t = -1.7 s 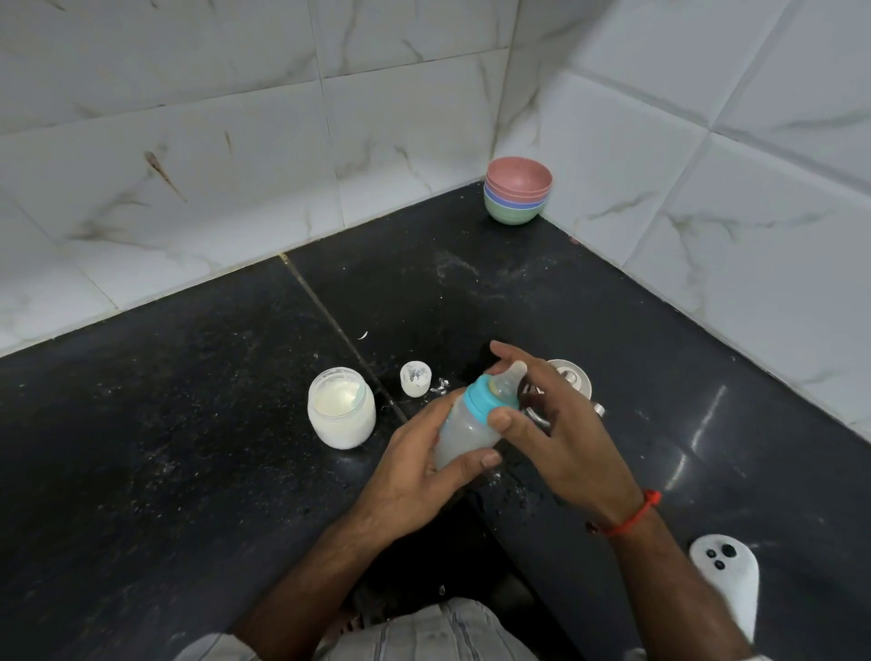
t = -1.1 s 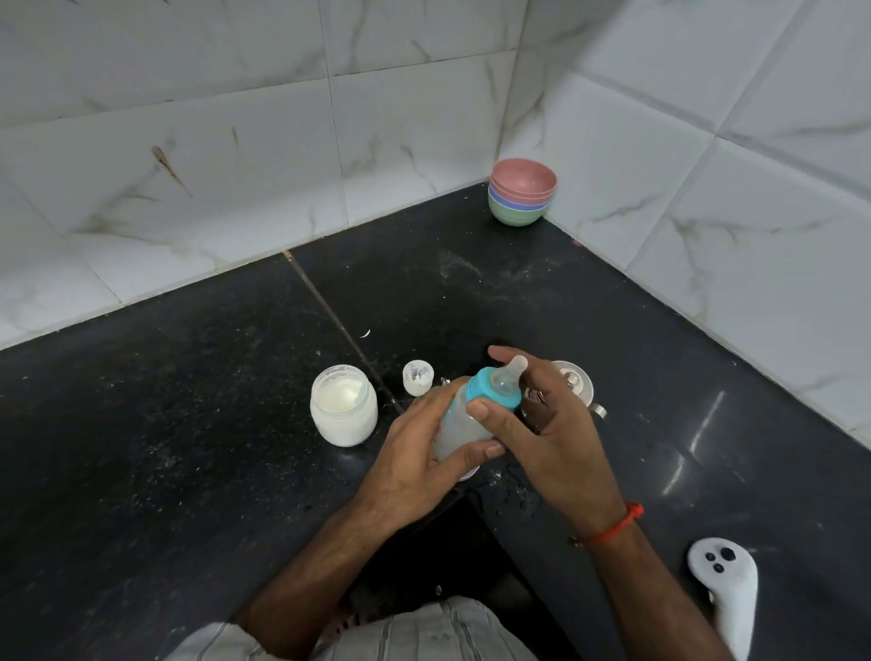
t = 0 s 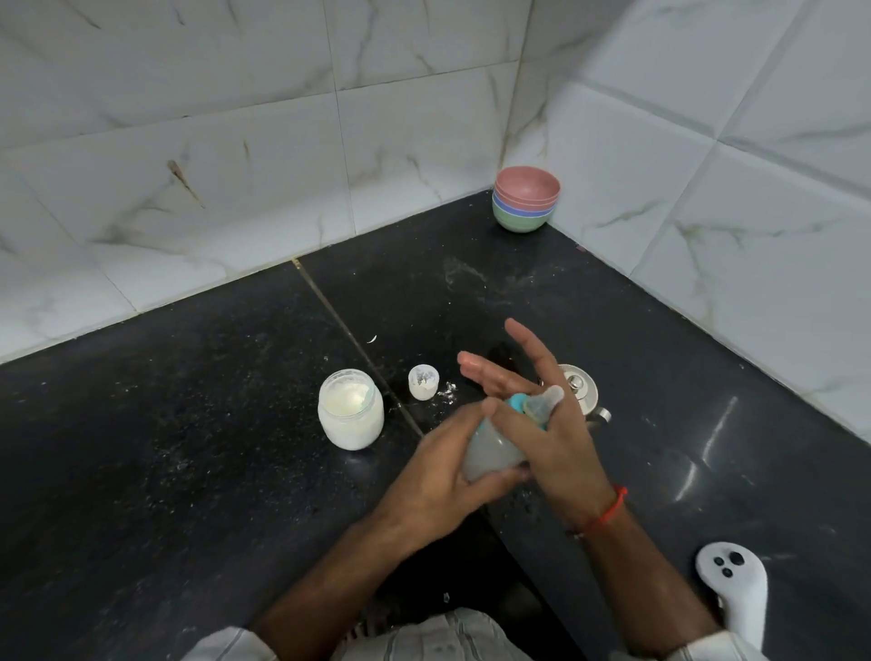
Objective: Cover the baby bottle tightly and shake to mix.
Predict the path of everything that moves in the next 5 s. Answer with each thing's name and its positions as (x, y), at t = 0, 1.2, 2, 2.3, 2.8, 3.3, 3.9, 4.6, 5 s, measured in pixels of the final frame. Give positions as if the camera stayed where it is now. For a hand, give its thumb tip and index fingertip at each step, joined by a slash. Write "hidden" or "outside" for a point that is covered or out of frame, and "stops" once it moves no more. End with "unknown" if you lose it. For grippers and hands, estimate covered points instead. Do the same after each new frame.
baby bottle with blue collar: (502, 436) (511, 410) (508, 414) (693, 333) (534, 369) (590, 334) (554, 366) (574, 348) (553, 366)
left hand: (524, 467)/(511, 413) (535, 448)/(515, 370) (529, 486)/(456, 341) (451, 401)/(417, 310) (444, 372)/(436, 317) (446, 367)/(442, 314) (449, 368)/(444, 317) (448, 370)/(445, 321) (454, 370)/(452, 320)
right hand: (484, 406)/(506, 328) (484, 362)/(489, 379) (466, 444)/(519, 339) (681, 314)/(796, 303) (524, 349)/(602, 287) (617, 306)/(640, 297) (585, 335)/(608, 295) (590, 314)/(622, 282) (576, 333)/(610, 280)

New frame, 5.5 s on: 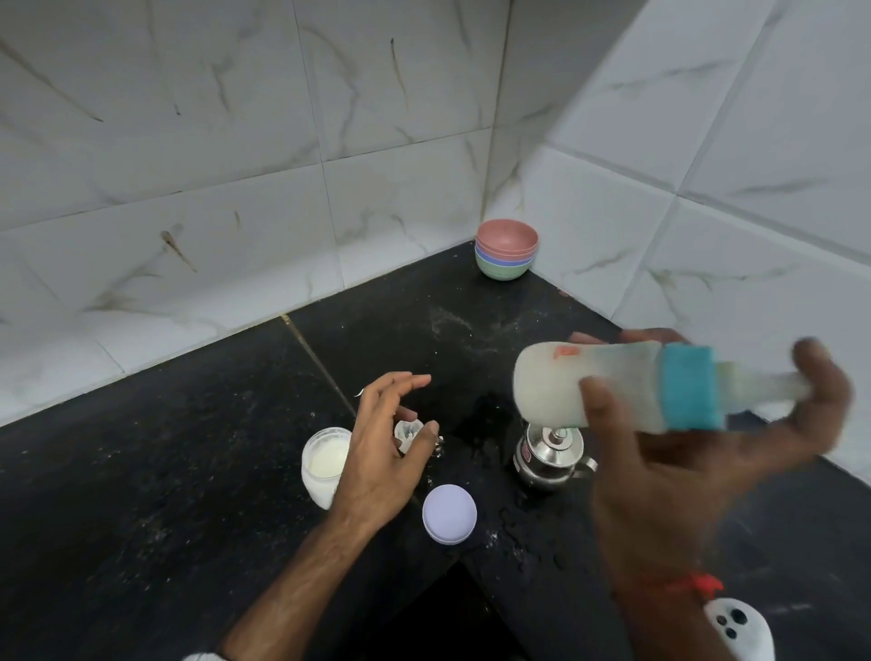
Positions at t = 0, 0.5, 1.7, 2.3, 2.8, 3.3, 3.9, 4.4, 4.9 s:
baby bottle with blue collar: (633, 386) (549, 405) (545, 392) (504, 438) (491, 460) (500, 478) (569, 401) (564, 399) (551, 396)
left hand: (432, 425)/(429, 378) (440, 429)/(439, 380) (433, 424)/(437, 379) (432, 427)/(436, 383) (434, 430)/(438, 386) (434, 432)/(439, 388) (432, 436)/(440, 395) stops
right hand: (572, 373)/(682, 334) (499, 414)/(615, 346) (555, 368)/(612, 337) (485, 455)/(546, 352) (473, 473)/(513, 362) (486, 498)/(527, 373) (608, 369)/(601, 337) (595, 372)/(588, 339) (589, 368)/(579, 341)

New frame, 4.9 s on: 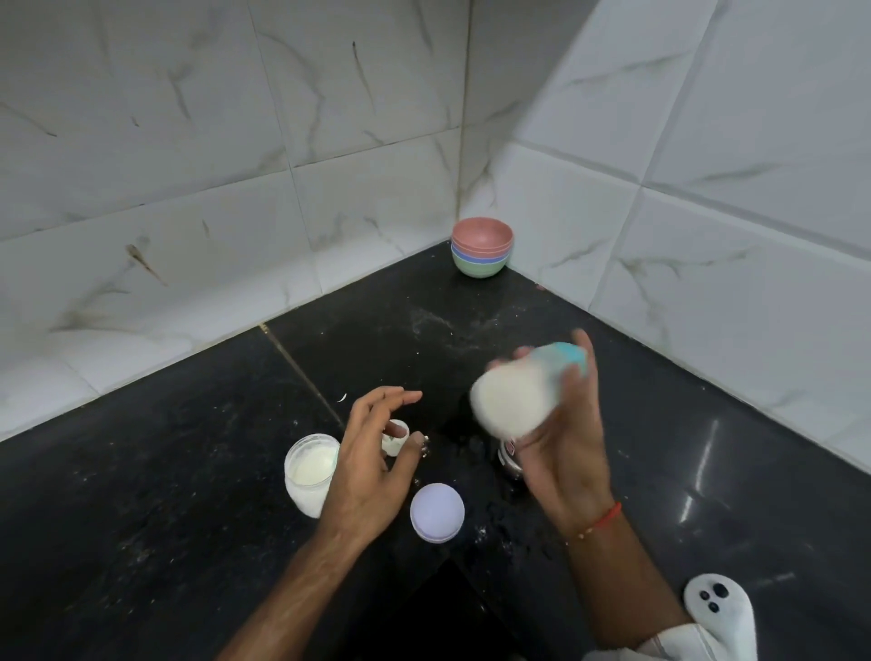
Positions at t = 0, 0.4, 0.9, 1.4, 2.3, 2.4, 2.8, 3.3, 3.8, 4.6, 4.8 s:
baby bottle with blue collar: (527, 388) (478, 435) (473, 419) (487, 400) (467, 432) (501, 394) (510, 383) (470, 359) (472, 354) (479, 400) (587, 353)
left hand: (415, 437)/(420, 396) (421, 437)/(428, 395) (421, 439)/(430, 393) (432, 439)/(435, 390) (415, 440)/(419, 393) (412, 438)/(417, 392) (411, 415)/(422, 394) (440, 401)/(438, 367) (478, 418)/(432, 370) (382, 437)/(377, 344) (388, 432)/(389, 350)
right hand: (561, 359)/(551, 334) (474, 437)/(504, 334) (459, 430)/(494, 333) (488, 392)/(526, 320) (457, 448)/(472, 344) (500, 380)/(541, 310) (530, 361)/(551, 331) (471, 345)/(502, 256) (475, 348)/(513, 263) (477, 403)/(518, 311) (607, 354)/(570, 334)

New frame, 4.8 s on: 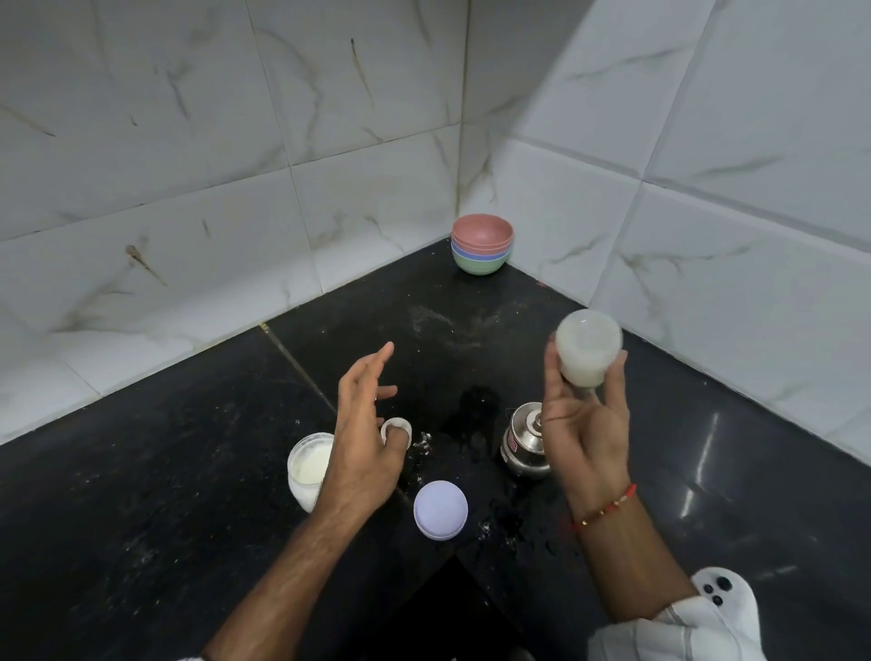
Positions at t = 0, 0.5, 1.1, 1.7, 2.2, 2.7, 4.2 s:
baby bottle with blue collar: (588, 349) (591, 348) (570, 357) (476, 357) (473, 353) (474, 362) (458, 417)
left hand: (390, 430)/(390, 348) (402, 418)/(390, 353) (401, 422)/(386, 365) (436, 395)/(445, 373) (473, 420)/(417, 355) (474, 422)/(432, 357) (384, 411)/(363, 368)
right hand: (608, 349)/(571, 330) (607, 348)/(576, 326) (598, 360)/(560, 342) (482, 368)/(522, 256) (485, 359)/(522, 265) (485, 367)/(526, 272) (466, 402)/(502, 328)

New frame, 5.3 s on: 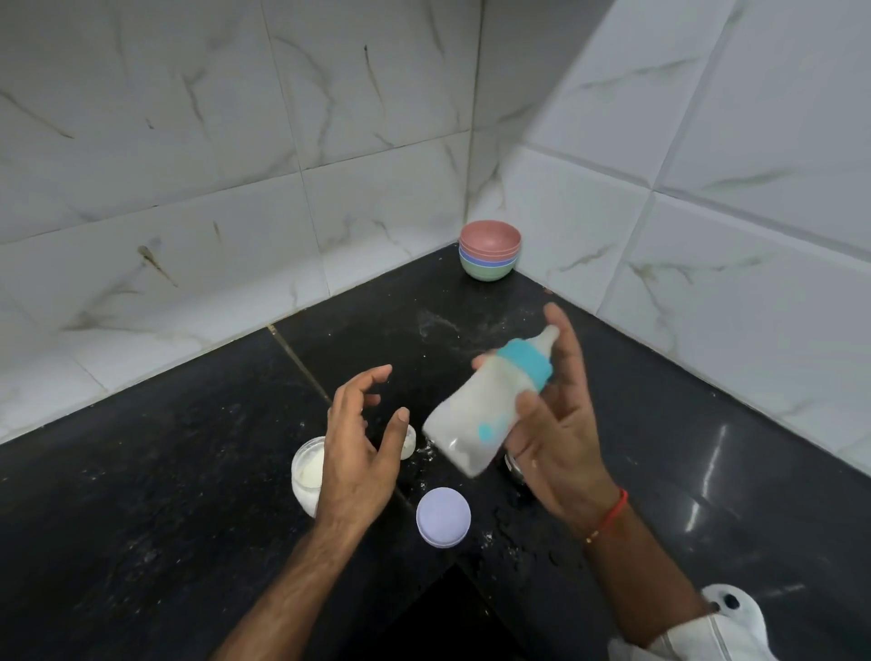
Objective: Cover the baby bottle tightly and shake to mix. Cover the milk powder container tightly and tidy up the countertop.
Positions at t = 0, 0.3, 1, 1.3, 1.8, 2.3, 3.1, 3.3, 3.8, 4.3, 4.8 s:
baby bottle with blue collar: (487, 405) (521, 366) (491, 388) (532, 369) (469, 403) (465, 363) (459, 374) stops
glass jar of milk powder: (309, 476) (309, 476) (309, 476) (309, 476) (309, 476) (309, 476) (309, 476) (309, 476) (292, 475) (344, 474) (371, 489)
lavender jar lid: (444, 518) (444, 518) (444, 518) (444, 518) (444, 518) (444, 518) (444, 518) (444, 518) (432, 508) (431, 415) (426, 448)
left hand: (401, 414)/(387, 372) (410, 413)/(395, 368) (403, 420)/(391, 376) (400, 425)/(388, 381) (393, 436)/(383, 385) (358, 433)/(360, 391) (334, 455)/(281, 414) (347, 485)/(256, 436) (363, 493)/(314, 442) (418, 497)/(375, 419) (440, 509)/(401, 420)
right hand: (517, 377)/(539, 315) (553, 350)/(562, 307) (512, 385)/(560, 314) (564, 372)/(534, 351) (474, 415)/(515, 330) (456, 371)/(474, 302) (429, 397)/(448, 342) (411, 503)/(424, 446) (423, 528)/(422, 472) (433, 424)/(463, 427) (419, 480)/(423, 408)

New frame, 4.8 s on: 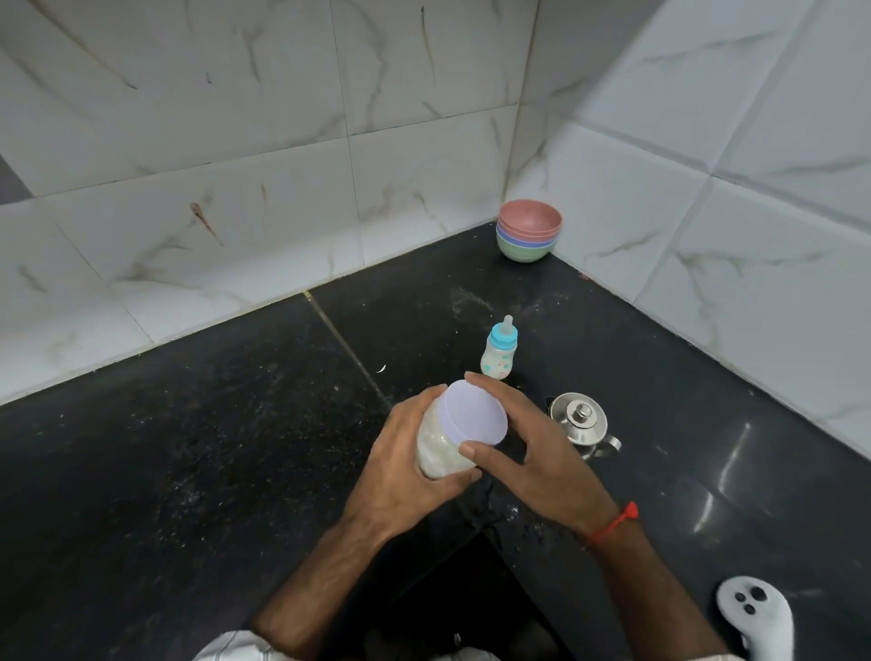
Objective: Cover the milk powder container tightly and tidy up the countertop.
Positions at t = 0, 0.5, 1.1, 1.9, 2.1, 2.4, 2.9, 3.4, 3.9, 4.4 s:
glass jar of milk powder: (449, 438) (464, 452) (476, 477) (482, 473) (487, 456) (491, 477) (475, 516) (482, 452) (476, 483) (486, 487)
lavender jar lid: (474, 414) (490, 437) (506, 451) (508, 449) (510, 433) (514, 449) (506, 464) (493, 414) (499, 436) (504, 439)
left hand: (479, 477)/(444, 387) (475, 501)/(454, 397) (487, 516)/(476, 424) (486, 513)/(481, 419) (491, 501)/(485, 409) (494, 512)/(490, 422) (467, 509)/(487, 457) (503, 494)/(480, 394) (481, 501)/(481, 414) (475, 503)/(475, 403)
right hand: (462, 445)/(469, 377) (490, 471)/(468, 396) (519, 495)/(482, 418) (512, 492)/(477, 407) (494, 459)/(494, 400) (507, 414)/(504, 412) (486, 474)/(468, 421) (469, 413)/(479, 389) (473, 452)/(459, 395) (506, 461)/(468, 389)

